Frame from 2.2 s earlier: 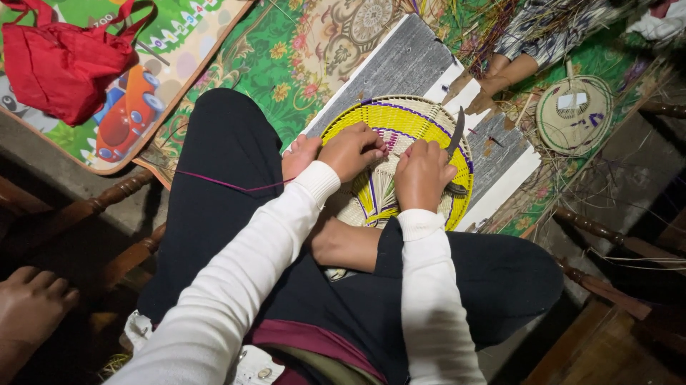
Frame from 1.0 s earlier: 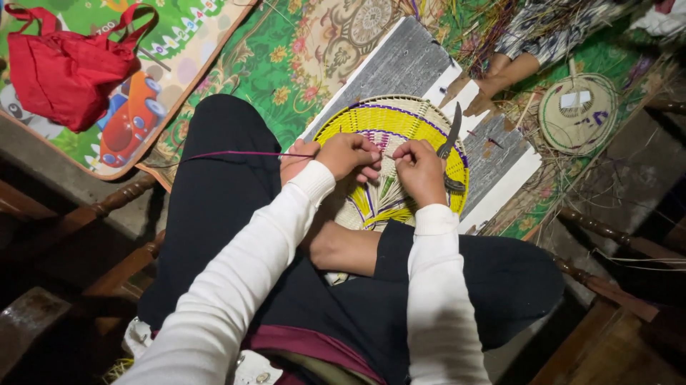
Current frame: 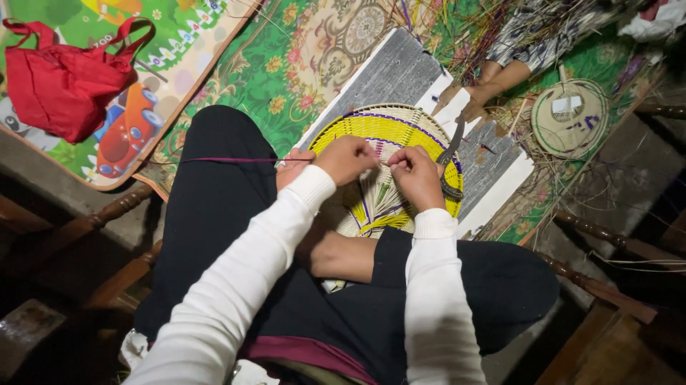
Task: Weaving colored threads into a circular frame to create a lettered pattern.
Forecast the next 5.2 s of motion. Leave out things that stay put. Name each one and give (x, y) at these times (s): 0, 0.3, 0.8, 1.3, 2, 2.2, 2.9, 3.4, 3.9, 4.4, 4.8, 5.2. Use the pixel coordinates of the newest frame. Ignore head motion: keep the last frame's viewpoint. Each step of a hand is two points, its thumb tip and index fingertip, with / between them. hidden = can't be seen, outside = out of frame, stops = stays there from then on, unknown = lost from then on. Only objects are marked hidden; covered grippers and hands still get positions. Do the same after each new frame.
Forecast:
long magenta weaving strand: (263, 160) (261, 159) (261, 158) (260, 154) (260, 153) (259, 152) (257, 153) (258, 156) (258, 158) (252, 136) stops
left hand: (379, 161)/(375, 159) (370, 158)/(360, 163) (377, 158)/(371, 154) (372, 155)/(363, 159) (371, 155)/(363, 158) (371, 154)/(363, 159) (371, 166)/(367, 160) (369, 156)/(361, 155) (366, 157)/(359, 158) (374, 158)/(355, 140) stops

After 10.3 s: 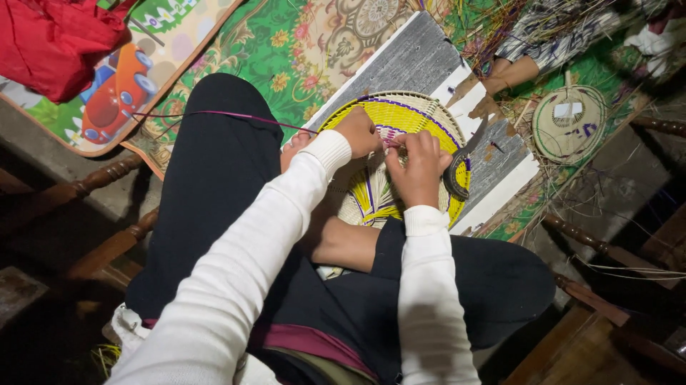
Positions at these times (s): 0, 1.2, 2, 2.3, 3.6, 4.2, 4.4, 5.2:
curved knife with dark handle: (462, 154) (462, 154) (462, 154) (462, 154) (462, 154) (466, 148) (466, 148) (396, 174)
long magenta weaving strand: (257, 119) (258, 117) (260, 116) (260, 116) (260, 116) (255, 117) (252, 114) (245, 112)
left hand: (378, 133)/(370, 141) (385, 140)/(370, 127) (387, 146)/(372, 130) (387, 145)/(370, 123) (391, 145)/(372, 126) (383, 141)/(373, 142) (386, 143)/(378, 143) (389, 146)/(381, 147)
right hand: (391, 154)/(395, 147) (410, 161)/(417, 158) (406, 159)/(413, 158) (406, 160)/(412, 158) (404, 159)/(410, 158) (437, 147)/(466, 154) (449, 153)/(471, 154) (405, 168)/(400, 155)

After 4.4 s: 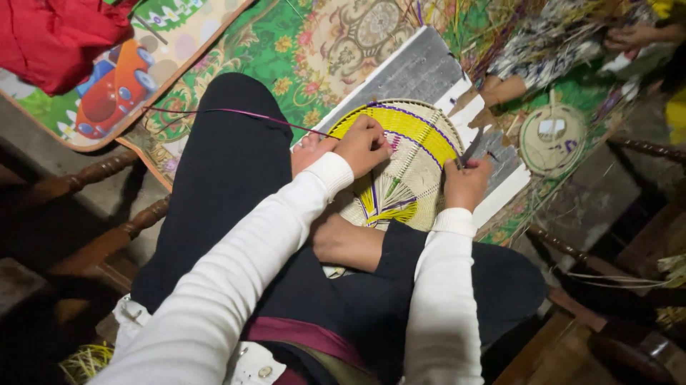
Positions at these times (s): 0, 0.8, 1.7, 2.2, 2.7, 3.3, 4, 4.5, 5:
curved knife with dark handle: (466, 156) (409, 173) (401, 179) (399, 177) (463, 160) (457, 160) stops
right hand: (449, 160)/(470, 162) (411, 172)/(406, 160) (394, 180)/(395, 159) (398, 165)/(405, 148) (443, 159)/(466, 169) (427, 152)/(436, 165) (408, 162)/(416, 166) stops

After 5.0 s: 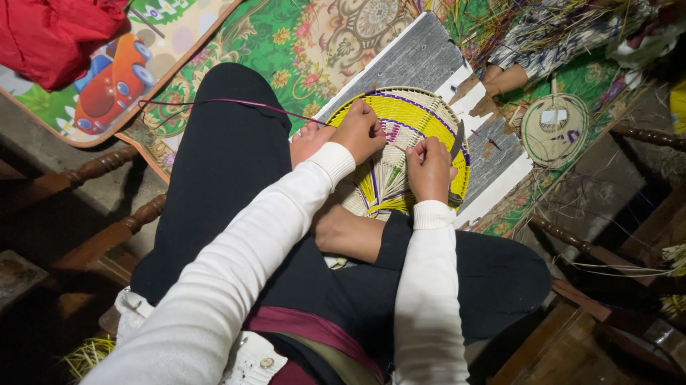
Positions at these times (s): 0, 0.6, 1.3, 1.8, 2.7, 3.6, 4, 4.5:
long magenta weaving strand: (264, 106) (262, 106) (262, 105) (266, 105) (270, 107) (277, 76) (282, 82) (285, 85)
left hand: (382, 137)/(376, 135) (383, 136)/(376, 135) (382, 136)/(375, 134) (386, 136)/(377, 131) (392, 127)/(389, 127) (390, 137)/(387, 137) (390, 145)/(383, 148) (386, 138)/(379, 144)

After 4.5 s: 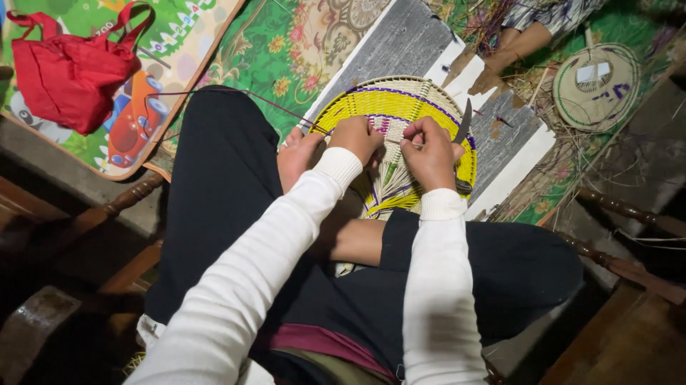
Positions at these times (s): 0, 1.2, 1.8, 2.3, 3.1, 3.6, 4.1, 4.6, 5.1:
left hand: (375, 135)/(370, 142) (381, 135)/(380, 129) (381, 136)/(373, 135) (378, 139)/(369, 138) (378, 138)/(369, 140) (379, 138)/(370, 141) (380, 138)/(369, 140) (386, 137)/(372, 135) (387, 138)/(371, 120)
right hand: (401, 145)/(408, 137) (388, 139)/(393, 134) (392, 138)/(405, 135) (402, 143)/(411, 143) (400, 142)/(409, 143) (400, 143)/(409, 142) (404, 142)/(412, 142) (419, 137)/(427, 138) (414, 141)/(426, 141)

